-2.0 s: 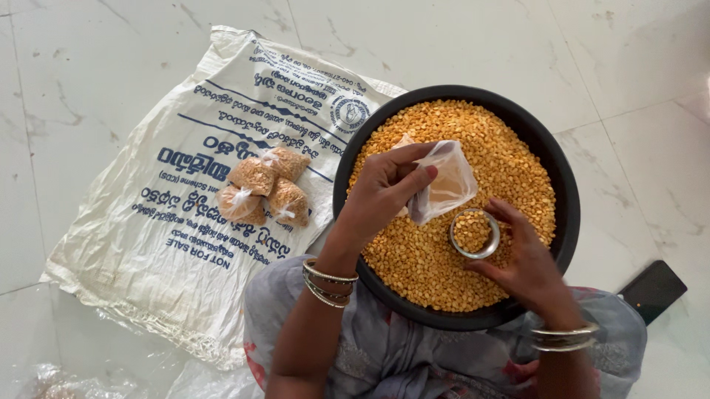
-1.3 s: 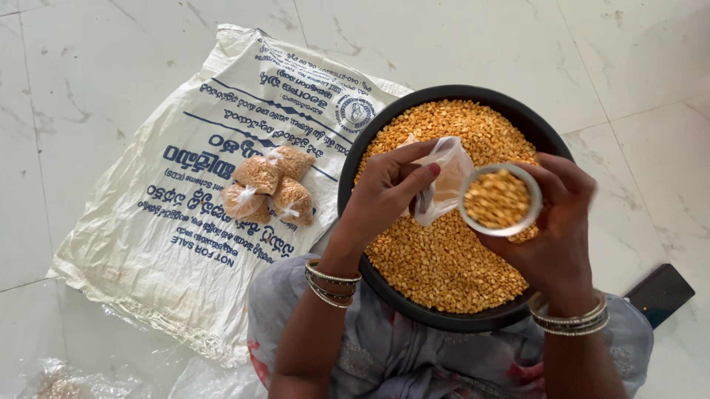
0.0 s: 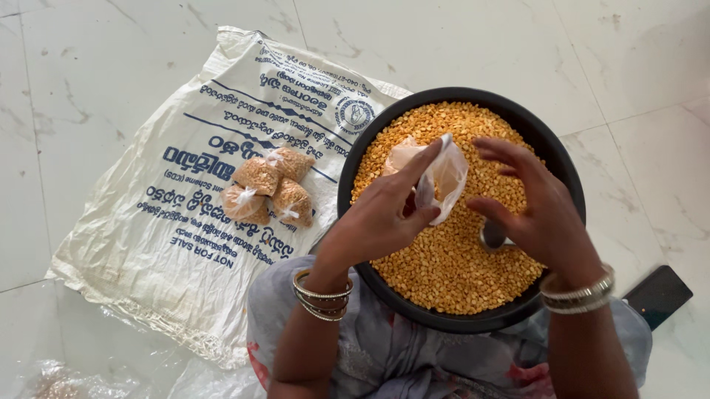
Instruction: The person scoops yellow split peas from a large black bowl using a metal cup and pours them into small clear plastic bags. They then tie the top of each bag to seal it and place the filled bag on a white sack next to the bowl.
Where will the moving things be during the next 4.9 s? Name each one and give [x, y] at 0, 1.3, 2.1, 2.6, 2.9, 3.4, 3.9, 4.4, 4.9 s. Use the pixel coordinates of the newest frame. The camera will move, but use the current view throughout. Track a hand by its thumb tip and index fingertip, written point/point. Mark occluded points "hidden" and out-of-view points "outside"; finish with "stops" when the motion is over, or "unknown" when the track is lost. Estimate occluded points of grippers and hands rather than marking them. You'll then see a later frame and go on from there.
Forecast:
small clear plastic bag: [433, 177] [434, 173] [413, 174] [427, 174] [443, 186] [455, 192] [444, 199] stops
left hand: [435, 212]/[439, 132] [419, 209]/[420, 176] [384, 161]/[368, 182] [389, 140]/[390, 143] [445, 162]/[443, 158] [470, 208]/[468, 181] [446, 195]/[443, 175] [442, 190]/[439, 173] [440, 182]/[439, 174]
right hand: [466, 206]/[483, 141] [491, 168]/[465, 157] [446, 176]/[455, 166] [436, 207]/[450, 201] [447, 215]/[458, 202] [468, 186]/[476, 176] [464, 166]/[459, 162] [457, 161]/[450, 155] [443, 173]/[438, 166]

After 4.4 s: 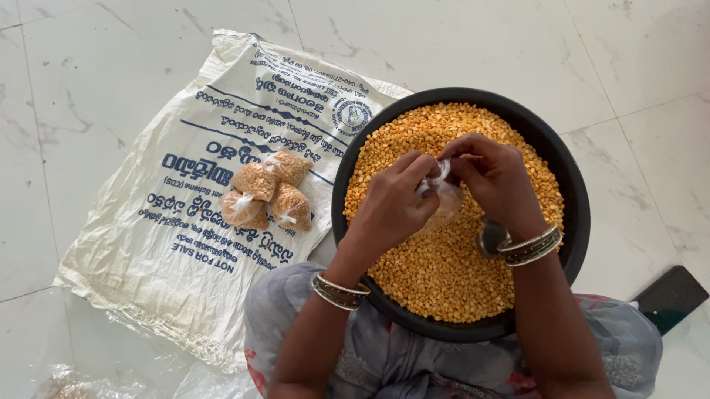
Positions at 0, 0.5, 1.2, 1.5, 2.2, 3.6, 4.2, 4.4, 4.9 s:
small clear plastic bag: [442, 197] [438, 199] [424, 203] [416, 206] [418, 201] [455, 194] [338, 145] [284, 152] [316, 177]
left hand: [436, 191]/[432, 174] [434, 182]/[432, 175] [425, 175]/[415, 167] [423, 182]/[416, 171] [421, 159]/[417, 168] [457, 195]/[448, 185] [328, 127]/[327, 117] [286, 138]/[276, 139] [284, 147]/[281, 151]
right hand: [452, 161]/[445, 154] [439, 173]/[434, 166] [433, 185]/[434, 177] [434, 188]/[434, 176] [430, 179]/[432, 169] [474, 149]/[468, 149] [508, 123]/[471, 129] [482, 139]/[469, 134] [468, 140]/[463, 135]

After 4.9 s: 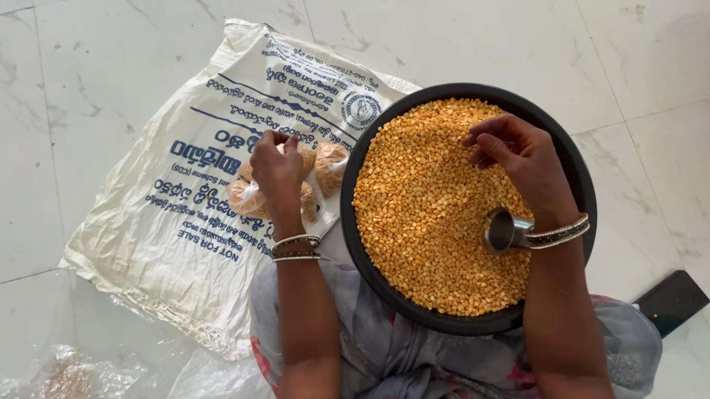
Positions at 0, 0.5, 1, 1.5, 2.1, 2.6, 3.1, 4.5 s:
small clear plastic bag: hidden hidden hidden hidden [670, 171] [440, 135] [446, 151] [463, 158]
left hand: [292, 138]/[288, 142] [351, 136]/[349, 134] [351, 139]/[350, 137] [354, 138]/[353, 135] [404, 138]/[407, 130] [440, 159]/[437, 135] [425, 147]/[417, 115] [448, 172]/[434, 116]
right hand: [482, 137]/[476, 132] [636, 154]/[629, 156] [554, 246]/[552, 246] [551, 221]/[550, 224] [657, 185]/[700, 166] [451, 144]/[472, 121] [481, 132]/[486, 118] [482, 138]/[508, 110]

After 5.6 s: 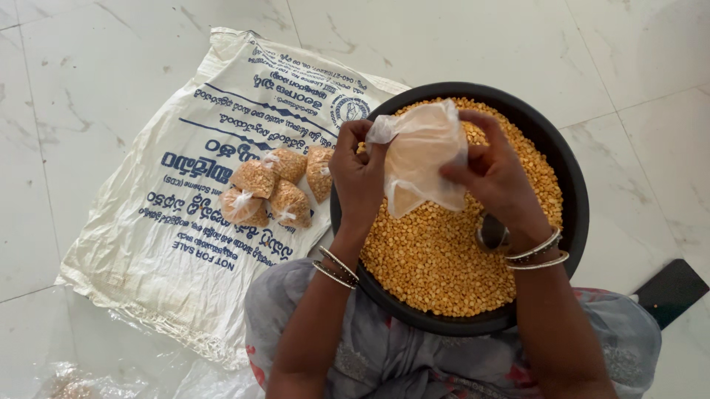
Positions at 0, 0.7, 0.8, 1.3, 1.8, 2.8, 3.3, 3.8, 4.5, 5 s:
small steel cup: [493, 232] [493, 232] [493, 232] [493, 232] [493, 232] [497, 243] [457, 221] [477, 240] [461, 201] [445, 176]
small clear plastic bag: [422, 155] [437, 114] [436, 110] [440, 104] [433, 115] [406, 116] [407, 118] [431, 131] [446, 155] [436, 157]
left hand: [385, 132]/[376, 130] [402, 140]/[395, 133] [396, 142]/[391, 137] [400, 145]/[394, 134] [422, 150]/[419, 146] [366, 128]/[378, 136] [374, 128]/[385, 136] [421, 147]/[424, 148] [439, 167]/[436, 171] [428, 157]/[427, 164]
right hand: [444, 168]/[457, 117] [477, 134]/[486, 127] [454, 150]/[478, 127] [441, 148]/[450, 139] [471, 136]/[469, 135] [493, 271]/[478, 220] [439, 237]/[452, 211] [485, 261]/[492, 249] [461, 228]/[503, 177] [447, 201]/[466, 148]

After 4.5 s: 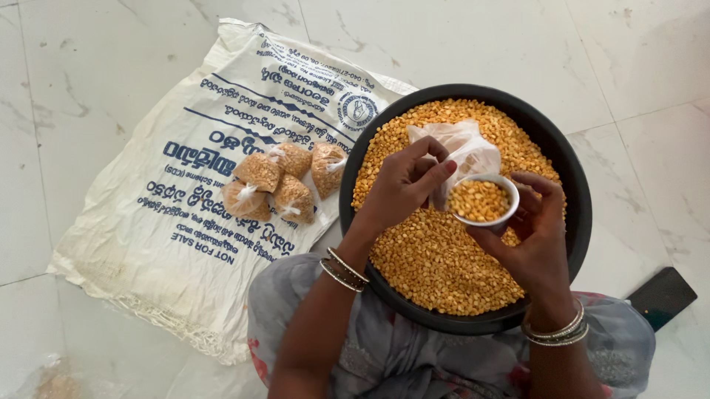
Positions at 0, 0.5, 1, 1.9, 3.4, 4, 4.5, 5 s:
small steel cup: [484, 202] [481, 176] [482, 166] [475, 246] [462, 176] [514, 200] [489, 239] [489, 239]
small clear plastic bag: [457, 153] [448, 155] [443, 162] [445, 166] [435, 163] [437, 163] [437, 164] [465, 150]
left hand: [450, 166]/[446, 169] [439, 155]/[437, 162] [432, 148]/[430, 156] [429, 150]/[426, 157] [428, 150]/[421, 155] [421, 142]/[418, 149] [427, 160]/[417, 139] [415, 146]/[430, 137]
right hand: [469, 228]/[514, 178] [458, 200]/[482, 147] [470, 195]/[486, 145] [455, 252]/[475, 231] [449, 203]/[461, 147] [492, 228]/[517, 166] [442, 169]/[451, 131] [524, 134]/[534, 129]

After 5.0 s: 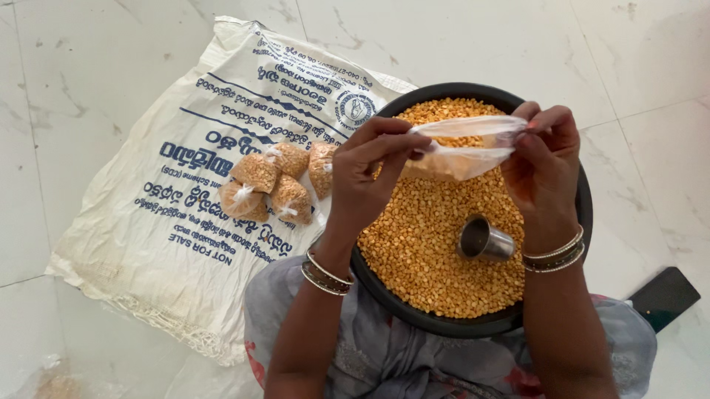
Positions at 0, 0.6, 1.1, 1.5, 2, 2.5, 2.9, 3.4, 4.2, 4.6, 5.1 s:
small clear plastic bag: [460, 150] [440, 156] [437, 163] [465, 158] [473, 172] [472, 174] [452, 174] [450, 181] [452, 180] [450, 181] [439, 183]
left hand: [409, 146]/[423, 137] [411, 150]/[394, 145] [402, 143]/[400, 161] [396, 143]/[413, 122] [467, 177]/[455, 130] [470, 191]/[468, 164] [474, 189]/[464, 166] [449, 173]/[445, 155] [449, 160]/[447, 150] [446, 161]/[444, 153] [435, 159]/[427, 149]
right hand: [520, 132]/[530, 127] [463, 178]/[464, 144] [457, 157]/[471, 146] [486, 147]/[501, 144] [481, 191]/[491, 177] [482, 180]/[493, 169] [474, 158]/[477, 155] [468, 145]/[466, 139] [455, 151]/[449, 142] [453, 151]/[450, 146] [443, 168]/[449, 146]

